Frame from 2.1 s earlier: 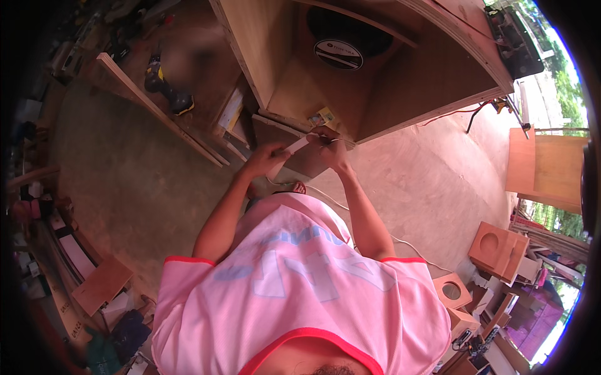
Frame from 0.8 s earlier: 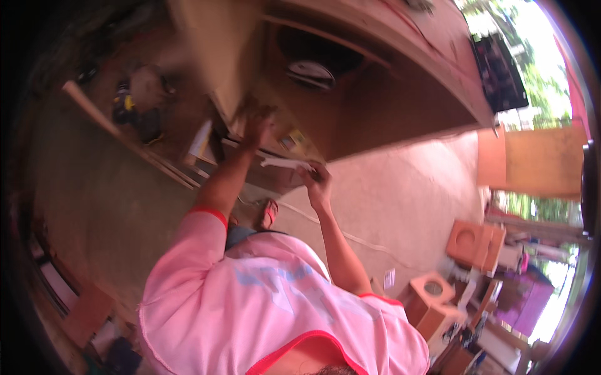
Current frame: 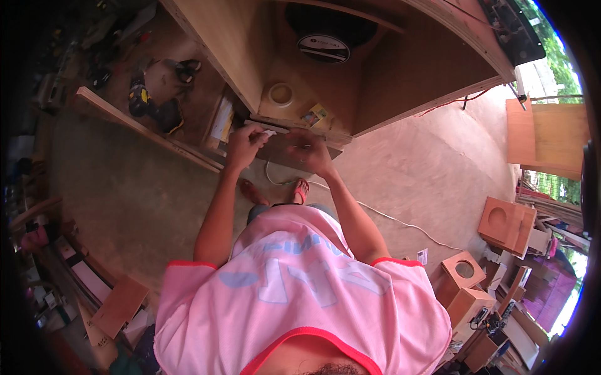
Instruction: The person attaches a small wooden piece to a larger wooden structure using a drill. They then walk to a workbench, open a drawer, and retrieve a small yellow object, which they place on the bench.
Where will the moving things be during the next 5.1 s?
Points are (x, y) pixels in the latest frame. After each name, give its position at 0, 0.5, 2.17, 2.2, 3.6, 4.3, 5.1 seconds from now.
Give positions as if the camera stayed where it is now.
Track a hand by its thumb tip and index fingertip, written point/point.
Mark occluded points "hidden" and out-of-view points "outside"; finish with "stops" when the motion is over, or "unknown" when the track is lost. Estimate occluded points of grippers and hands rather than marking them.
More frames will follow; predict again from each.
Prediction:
strip of masking tape: (269, 134) (273, 143) (285, 144) (284, 141) (286, 147) (292, 153) (297, 151)
short black wire: (300, 147) (291, 146) (294, 146) (294, 143) (300, 155) (304, 159) (308, 158)
left hand: (267, 135)/(265, 134) (271, 143)/(269, 140) (278, 138)/(277, 135) (278, 137)/(277, 134) (286, 146)/(283, 143) (291, 158)/(294, 151) (294, 155)/(296, 147)
right hand: (288, 151)/(291, 136) (287, 143)/(283, 141) (283, 143)/(287, 139) (284, 143)/(288, 138) (290, 152)/(289, 150) (299, 156)/(296, 154) (305, 154)/(304, 151)

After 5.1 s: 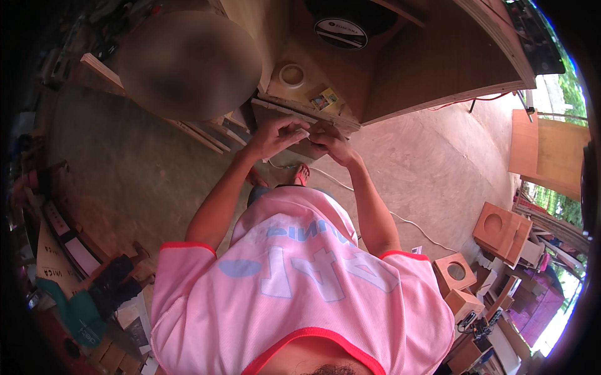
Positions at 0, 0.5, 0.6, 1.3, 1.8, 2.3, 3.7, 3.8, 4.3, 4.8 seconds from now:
strip of masking tape: (305, 132) (306, 135) (306, 135) hidden hidden hidden (312, 137) (313, 137) (311, 144) (297, 140)
left hand: (302, 136)/(305, 128) (307, 139)/(308, 134) (306, 140)/(306, 136) (316, 137)/(313, 138) (315, 138)/(313, 141) (320, 146)/(319, 136) (304, 143)/(308, 131) (302, 142)/(305, 129) (295, 141)/(297, 130) (299, 138)/(297, 133)
right hand: (314, 137)/(313, 134) (313, 139)/(313, 134) (313, 140)/(313, 135) (319, 137)/(317, 129) (320, 136)/(320, 131) (323, 142)/(322, 143) (310, 148)/(305, 141) stops

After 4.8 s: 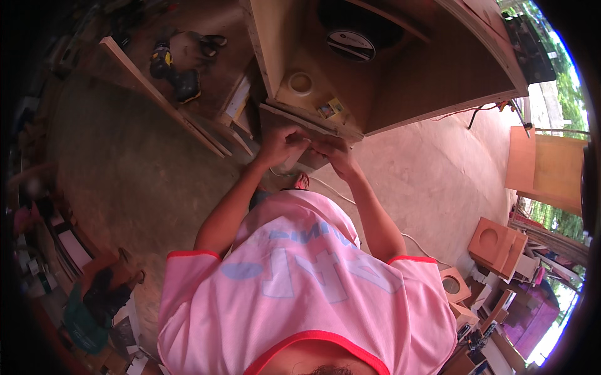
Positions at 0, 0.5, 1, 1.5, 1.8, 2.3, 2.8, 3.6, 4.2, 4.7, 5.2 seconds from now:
strip of masking tape: (304, 145) (308, 142) (319, 140) (302, 152) (304, 151) (310, 139) (308, 137) (308, 146) (311, 145) (317, 142) (315, 137)
left hand: (306, 143)/(304, 139) (308, 147)/(311, 137) (303, 145)/(308, 131) (308, 141)/(304, 118) (308, 145)/(309, 137) (307, 145)/(313, 133) (303, 148)/(309, 130) (306, 143)/(308, 134) (312, 151)/(314, 143) (312, 147)/(314, 139) (317, 144)/(317, 133)
right hand: (317, 146)/(311, 144) (314, 149)/(311, 147) (316, 146)/(312, 142) (316, 141)/(314, 138) (317, 144)/(312, 143) (316, 148)/(313, 147) (310, 150)/(309, 150) (322, 144)/(319, 141) (321, 150)/(316, 145) (322, 149)/(323, 148) (320, 151)/(323, 150)

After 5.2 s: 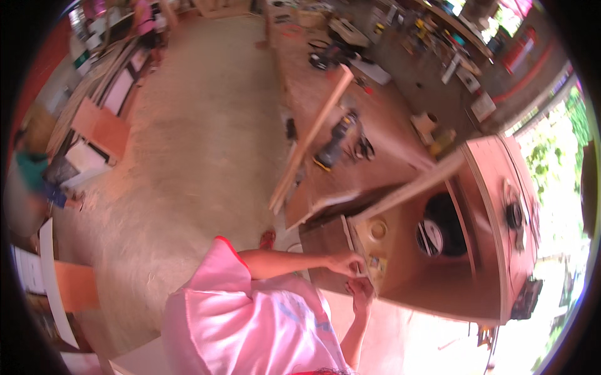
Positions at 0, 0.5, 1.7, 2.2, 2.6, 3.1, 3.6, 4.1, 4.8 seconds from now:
strip of masking tape: (358, 270) (362, 268) (351, 271) (350, 273) (350, 273) (350, 269) (348, 268) (345, 268) hidden
short black wire: (352, 286) (354, 279) (349, 280) (347, 284) (346, 283) (349, 279) (347, 279) (345, 280) (340, 277)
left hand: (356, 275)/(362, 269) (354, 269)/(358, 267) (348, 273)/(354, 267) (351, 271)/(357, 269) (348, 272)/(348, 271) (348, 269)/(349, 268) (349, 269)/(351, 264) (342, 269)/(346, 265) (342, 269)/(343, 268)
right hand: (352, 280)/(353, 281) (355, 278)/(356, 274) (351, 278)/(350, 274) (348, 281)/(347, 278) (346, 279)/(346, 275) (353, 274)/(351, 270) (351, 274)/(346, 274) (347, 275)/(344, 274) (346, 274)/(341, 272)

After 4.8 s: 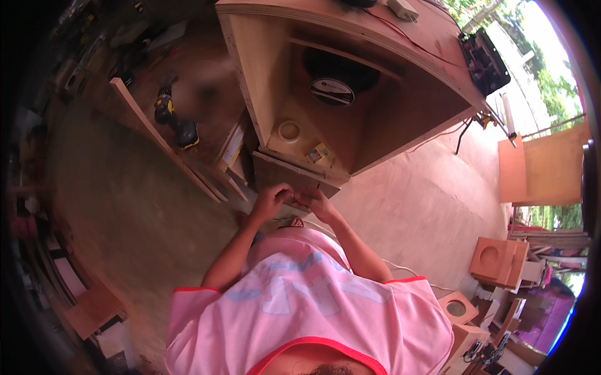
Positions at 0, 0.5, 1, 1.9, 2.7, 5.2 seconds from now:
short black wire: (298, 201) (295, 196) (278, 187) (286, 131) (283, 144) (239, 201)
left hand: (291, 195)/(291, 192) (292, 189)/(291, 185) (281, 183)/(283, 180) (225, 199)/(227, 194) (224, 206)/(224, 203) unknown
right hand: (298, 194)/(295, 196) (296, 190)/(293, 191) (286, 190)/(285, 187) (284, 138)/(289, 137) (294, 144)/(301, 143) (410, 317)/(413, 298)

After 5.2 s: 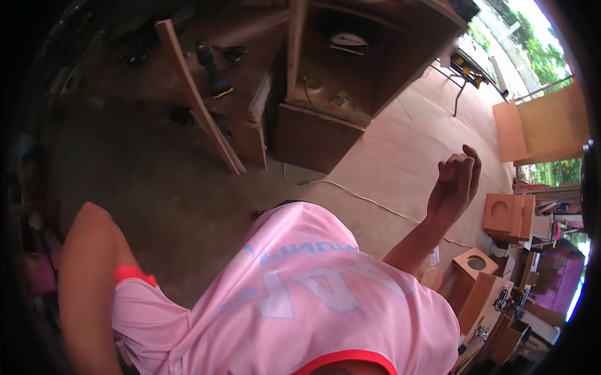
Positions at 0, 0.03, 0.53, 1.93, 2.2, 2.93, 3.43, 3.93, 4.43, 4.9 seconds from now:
right hand: (475, 163)/(469, 147) (464, 154)/(458, 139) (246, 72)/(244, 69) (94, 96)/(97, 96) (78, 91)/(80, 91) (68, 96)/(69, 95) (71, 85)/(73, 84) (62, 91)/(62, 90) stops

